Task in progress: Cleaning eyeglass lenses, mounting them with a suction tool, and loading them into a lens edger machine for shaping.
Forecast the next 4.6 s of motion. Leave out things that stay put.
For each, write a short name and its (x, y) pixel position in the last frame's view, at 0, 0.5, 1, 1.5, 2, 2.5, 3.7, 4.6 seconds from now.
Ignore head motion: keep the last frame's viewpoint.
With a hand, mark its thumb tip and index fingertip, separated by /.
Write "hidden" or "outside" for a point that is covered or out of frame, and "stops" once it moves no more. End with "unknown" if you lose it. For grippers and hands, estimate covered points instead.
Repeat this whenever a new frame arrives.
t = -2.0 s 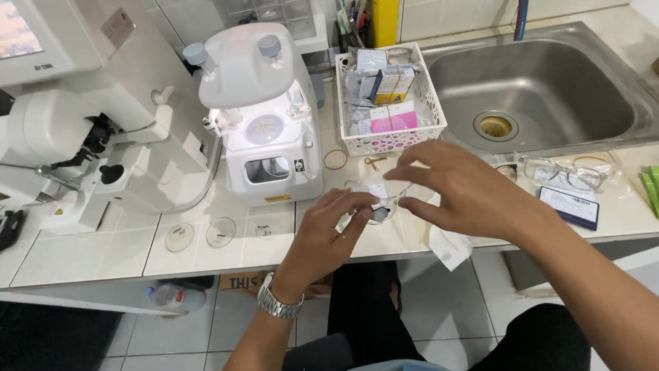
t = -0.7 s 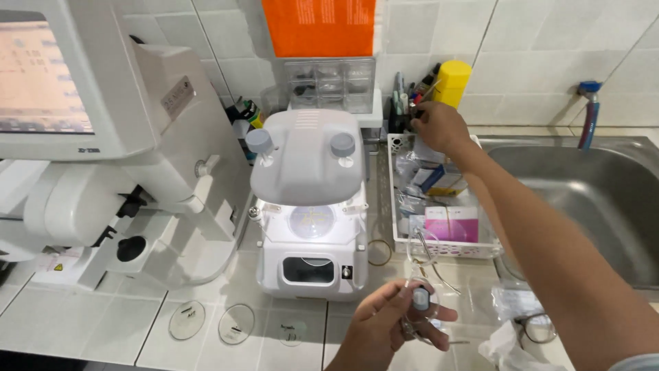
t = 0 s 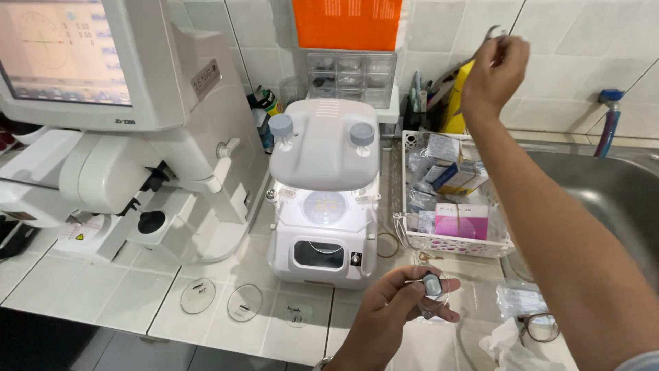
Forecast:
clear-framed eyeglasses: (432, 289) (432, 288) (490, 325) (521, 353) (536, 361) (545, 366) (457, 303) (447, 303)
metal pliers: (496, 41) (577, 367) outside (547, 350) (555, 366) outside outside outside
small lens suction block with grey pad: (432, 285) (440, 299) (509, 345) outside outside outside (576, 365) outside
left hand: (422, 285)/(438, 275) (433, 303)/(450, 296) (509, 366)/(516, 337) outside outside outside (447, 344)/(442, 352) outside
right hand: (495, 44)/(492, 52) (606, 343)/(574, 325) outside outside outside outside outside outside

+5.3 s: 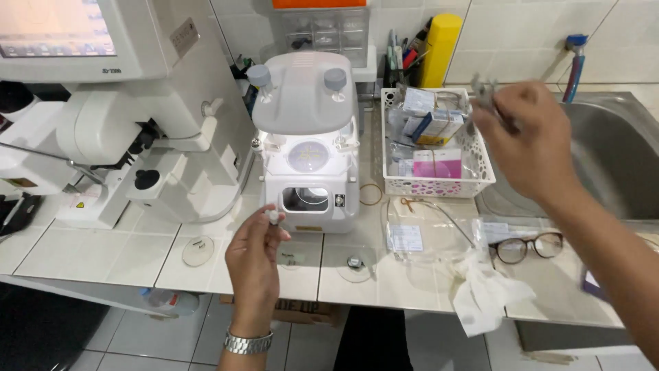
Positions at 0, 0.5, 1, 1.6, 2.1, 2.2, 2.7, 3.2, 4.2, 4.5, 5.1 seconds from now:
metal pliers: (487, 101) (431, 49) (401, 54) (401, 54) (401, 54) (401, 54) (401, 54) (401, 54) hidden hidden hidden
small lens suction block with grey pad: (273, 216) (236, 186) (252, 165) (265, 162) (276, 156) (277, 157) (262, 155) (260, 156) hidden hidden hidden
small clear template lens with markings: (290, 258) (290, 258) (290, 258) (290, 258) (290, 258) (290, 258) (290, 258) (290, 258) (290, 258) (303, 258) (329, 258)
left hand: (267, 216)/(273, 206) (226, 185)/(238, 181) (242, 163)/(255, 158) (258, 156)/(272, 153) (268, 154)/(281, 149) (269, 154)/(280, 149) (261, 150)/(272, 146) (257, 150)/(269, 144) (267, 203)/(281, 199) (330, 247)/(340, 238) (329, 249)/(333, 234)
right hand: (474, 111)/(472, 106) (423, 43)/(425, 47) (416, 54)/(401, 59) (270, 167)/(275, 172) (280, 160)/(277, 166) (284, 160)/(279, 166) (254, 136)/(265, 163) (250, 136)/(259, 161) (336, 263)/(356, 238) (344, 271)/(370, 253) (352, 270)/(370, 248)

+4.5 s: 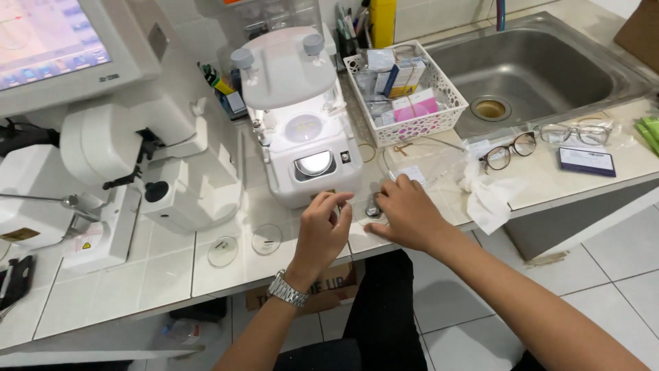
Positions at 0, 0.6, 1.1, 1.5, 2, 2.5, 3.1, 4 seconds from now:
round clear lens with attached block: (373, 211) (374, 209) (461, 133) (530, 133) outside hidden hidden outside
small clear template lens with markings: (324, 225) (346, 218) (364, 213) (338, 221) hidden hidden hidden outside
left hand: (348, 205)/(354, 194) (345, 211)/(344, 198) (387, 216)/(376, 206) (373, 217)/(352, 214) (479, 162)/(474, 156) unknown
right hand: (364, 226)/(381, 205) (370, 224)/(380, 199) (472, 147)/(465, 121) (516, 138)/(513, 94) outside unknown

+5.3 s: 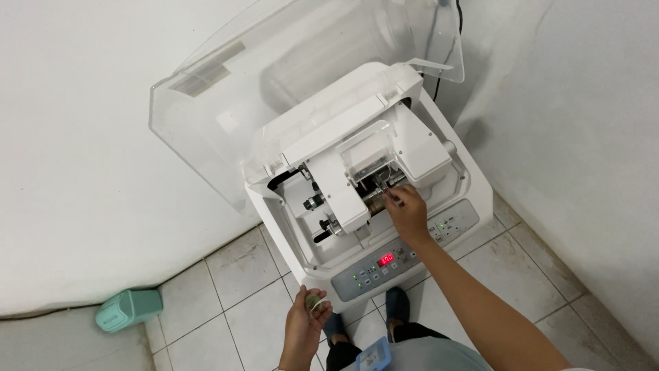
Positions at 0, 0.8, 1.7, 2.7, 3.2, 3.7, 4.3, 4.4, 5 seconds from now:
small clear template lens with markings: (315, 303) (336, 279) (350, 249) (348, 242) (338, 236) (330, 232) (337, 221) (336, 222) hidden
small black clamp knob: (324, 225) (324, 225) (324, 225) (324, 225) (324, 225) (324, 225) (324, 225) (326, 222) (306, 228)
left hand: (303, 286)/(317, 293) (329, 271)/(341, 267) (347, 243)/(349, 241) (343, 242)/(345, 232) (340, 233)/(339, 225) (334, 230)/(323, 218) (335, 218)/(337, 229) (330, 215)/(338, 230) (316, 218)/(331, 236)
right hand: (384, 197)/(383, 192) (418, 210)/(406, 196) (400, 205)/(402, 196) (394, 193)/(391, 192) (388, 211)/(390, 201) (381, 247)/(378, 239) (383, 300)/(378, 293) (380, 299)/(374, 295) (339, 233)/(346, 237)

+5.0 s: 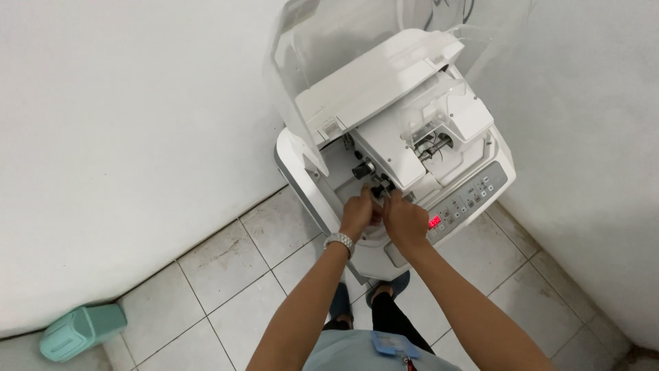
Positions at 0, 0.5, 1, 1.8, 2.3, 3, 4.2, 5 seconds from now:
small black clamp knob: (377, 192) (373, 188) (377, 193) (379, 192) (377, 194) (371, 197) (365, 210) (360, 208)
left hand: (372, 186)/(381, 205) (376, 184)/(370, 188) (372, 186)/(376, 195) (371, 186)/(370, 190) (372, 184)/(371, 192) (371, 188)/(373, 185) (365, 191)/(368, 197) (377, 205)/(378, 201)
right hand: (390, 201)/(396, 204) (385, 201)/(391, 202) (384, 195)/(387, 202) (383, 194)/(386, 200) (382, 194)/(386, 199) (380, 195)/(384, 199) (385, 196)/(391, 205) (388, 206)/(388, 206)

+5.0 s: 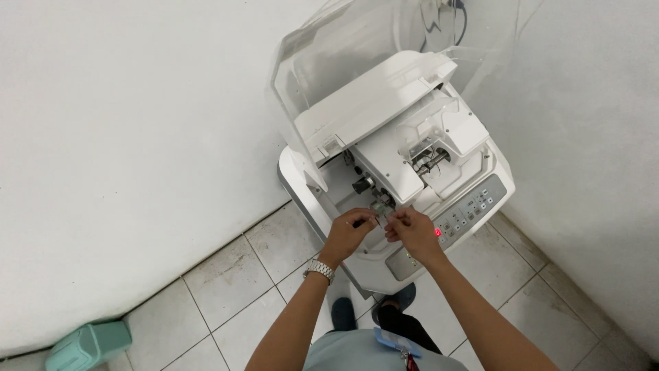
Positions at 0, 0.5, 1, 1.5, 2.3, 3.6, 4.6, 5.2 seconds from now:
small black clamp knob: (359, 223) (367, 228) (372, 229) (388, 256) (432, 251) (378, 207) (381, 207) (383, 204)
left hand: (377, 218)/(378, 214) (379, 224)/(385, 227) (381, 224)/(386, 227) (387, 236)/(391, 236) (439, 257)/(435, 240) (377, 205)/(367, 201) (371, 201)/(373, 204) (368, 201)/(378, 203)
right hand: (389, 220)/(388, 219) (388, 208)/(391, 211) (387, 206)/(393, 214) (408, 249)/(401, 243) (427, 240)/(439, 256) (479, 259)/(502, 265) (478, 260)/(496, 273) (481, 260)/(497, 275)

